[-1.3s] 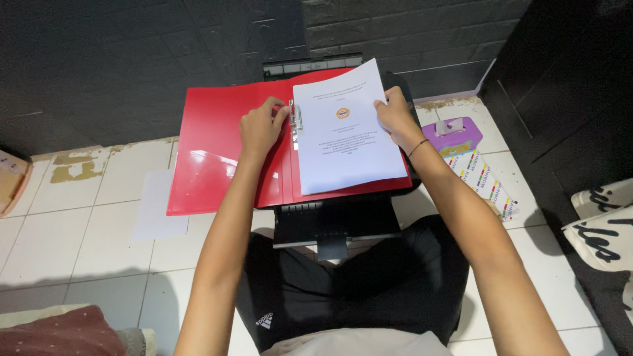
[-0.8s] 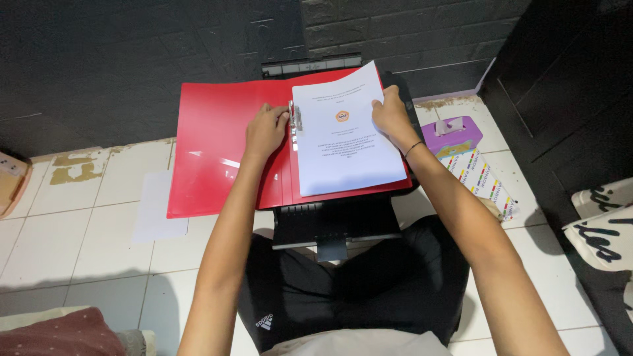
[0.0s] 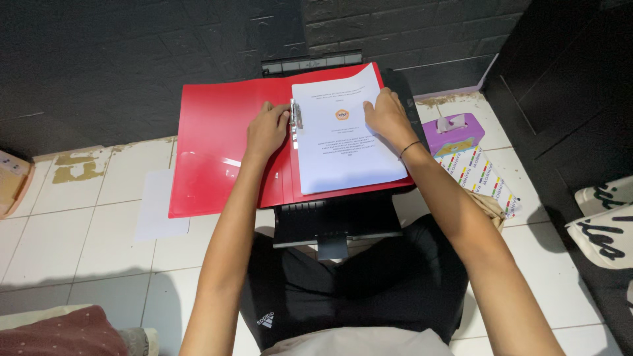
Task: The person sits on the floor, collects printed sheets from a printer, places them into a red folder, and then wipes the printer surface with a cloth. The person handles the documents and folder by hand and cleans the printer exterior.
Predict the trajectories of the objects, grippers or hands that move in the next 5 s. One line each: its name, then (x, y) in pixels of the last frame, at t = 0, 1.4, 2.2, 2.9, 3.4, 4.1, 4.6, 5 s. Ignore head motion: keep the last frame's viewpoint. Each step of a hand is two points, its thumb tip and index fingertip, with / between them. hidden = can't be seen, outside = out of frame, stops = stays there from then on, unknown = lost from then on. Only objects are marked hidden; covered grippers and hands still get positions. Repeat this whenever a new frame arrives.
left hand: (286, 112)/(290, 108) (283, 110)/(287, 102) (309, 75)/(305, 69) (326, 79)/(323, 81) (323, 80)/(322, 81) (306, 71)/(303, 53) (285, 155)/(276, 127) (293, 160)/(281, 132)
right hand: (365, 104)/(382, 97) (333, 154)/(330, 135) (346, 195)/(337, 169) (342, 193)/(339, 176) (340, 190)/(337, 171) (360, 161)/(362, 141) (400, 129)/(394, 123) (399, 131)/(393, 125)

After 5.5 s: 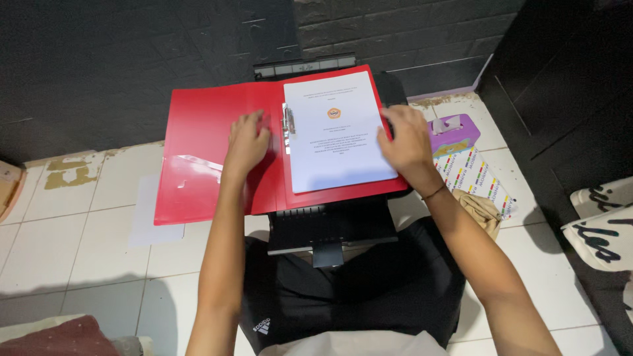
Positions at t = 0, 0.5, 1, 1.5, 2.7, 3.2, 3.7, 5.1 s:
red plastic folder: (278, 143) (278, 143) (278, 143) (278, 143) (278, 143) (278, 143) (272, 139) (328, 132)
left hand: (264, 129)/(260, 111) (268, 115)/(279, 103) (270, 121)/(279, 113) (272, 132)/(281, 129) (278, 168)/(283, 153) (192, 171)/(146, 163) (142, 178)/(144, 168) (311, 132)/(274, 119)
right hand: (382, 130)/(384, 112) (329, 144)/(317, 138) (329, 145)/(318, 138) (329, 146)/(318, 139) (331, 147)/(318, 140) (332, 154)/(318, 132) (316, 174)/(311, 157) (359, 142)/(373, 111)

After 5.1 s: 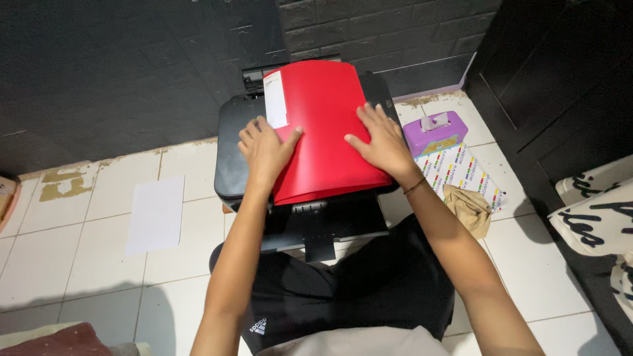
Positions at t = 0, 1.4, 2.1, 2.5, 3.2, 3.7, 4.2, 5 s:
red plastic folder: (319, 132) (238, 100) (99, 123) (112, 161) (171, 202) (184, 204) (193, 209) (193, 209)
left hand: (302, 131)/(265, 120) (202, 121)/(179, 92) (73, 198)/(79, 189) (95, 212)/(69, 211) (165, 229)/(150, 226) (178, 229)/(170, 238) (205, 225)/(191, 211) (257, 214)/(244, 198)
right hand: (349, 139)/(361, 109) (299, 132)/(293, 117) (158, 135)/(153, 119) (151, 186)/(159, 174) (154, 229)/(163, 205) (131, 242)/(127, 214) (282, 226)/(273, 208) (372, 213)/(374, 195)

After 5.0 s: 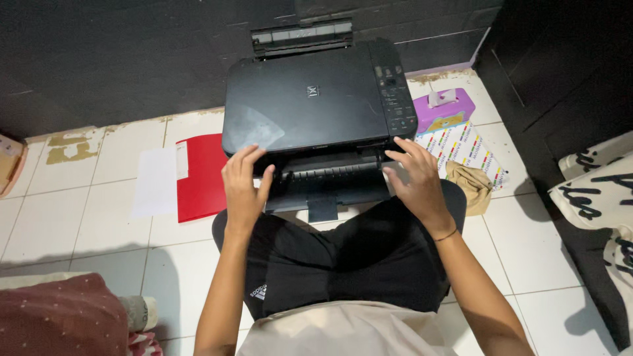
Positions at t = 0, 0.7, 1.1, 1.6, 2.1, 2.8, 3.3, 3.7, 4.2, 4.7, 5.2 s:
black printer paper support flap: (302, 38) (302, 38) (302, 38) (297, 40) (299, 47) (304, 52) (308, 49) stops
left hand: (273, 167)/(262, 151) (285, 124)/(281, 107) (231, 36)/(227, 22) (243, 42)/(247, 34) (244, 43)/(249, 47) (250, 64)/(255, 59) (264, 63)/(266, 53) (350, 62)/(347, 55) (478, 102)/(465, 102) (490, 137)/(501, 132) (500, 117)/(510, 112)
right hand: (385, 171)/(388, 152) (379, 110)/(378, 93) (354, 26)/(355, 7) (348, 29)/(349, 18) (353, 42)/(345, 31) (367, 46)/(346, 43) (373, 48)/(351, 34) (393, 47)/(394, 38) (479, 81)/(476, 85) (485, 169)/(484, 172) (499, 157)/(493, 151)

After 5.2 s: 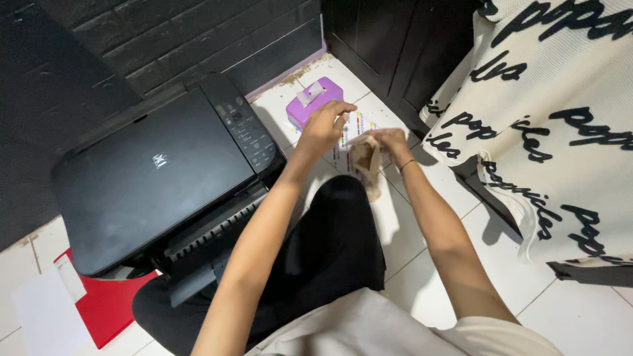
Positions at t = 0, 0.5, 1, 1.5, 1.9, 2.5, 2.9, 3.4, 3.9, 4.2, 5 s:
beige cleaning cloth: (364, 161) (319, 107) (156, 131) (61, 239) (65, 241) (174, 155) (105, 181) (88, 172) (102, 202) (120, 219) (105, 210)
left hand: (346, 117)/(352, 109) (297, 99)/(279, 76) (168, 132)/(173, 131) (96, 156)/(99, 152) (71, 197)/(51, 170) (132, 228)/(109, 212) (101, 235)/(76, 222) (86, 259)/(26, 257) (91, 262)/(24, 264) (88, 263)/(19, 271) (70, 266)/(65, 252)
right hand: (376, 137)/(369, 132) (334, 51)/(328, 39) (222, 33)/(205, 3) (156, 194)/(115, 116) (96, 232)/(68, 152) (188, 106)/(180, 90) (79, 167)/(57, 147) (60, 180)/(34, 174) (74, 230)/(44, 233) (79, 246)/(68, 251) (64, 228)/(46, 231)

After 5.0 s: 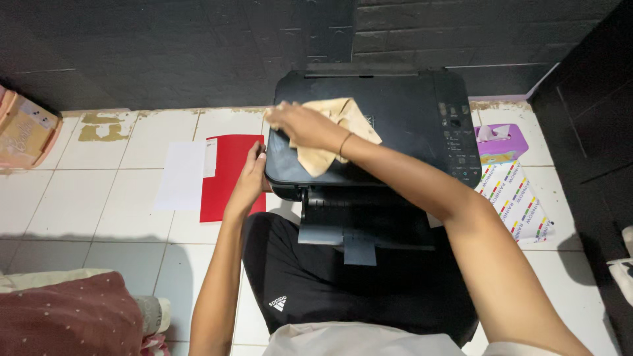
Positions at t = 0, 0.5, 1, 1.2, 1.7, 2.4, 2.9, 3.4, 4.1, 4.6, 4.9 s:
beige cleaning cloth: (326, 132) (332, 155) (330, 128) (335, 132) (336, 164) (326, 118) (367, 122) (400, 110) (345, 113) (378, 139) (403, 129)
left hand: (262, 153)/(260, 139) (260, 156)/(256, 138) (268, 107)/(267, 101) (265, 105)/(269, 100) (277, 108)/(260, 96) (286, 122)/(279, 99) (285, 119)/(279, 97) (286, 120)/(280, 98) (294, 117)/(281, 97) (293, 117)/(280, 98) (297, 117)/(284, 94)
right hand: (280, 123)/(267, 118) (284, 169)/(263, 162) (286, 117)/(272, 99) (285, 125)/(272, 113) (294, 187)/(273, 185) (291, 102)/(281, 86) (356, 89)/(349, 87) (405, 60)/(397, 38) (307, 102)/(294, 78) (352, 116)/(339, 100) (386, 86)/(372, 71)

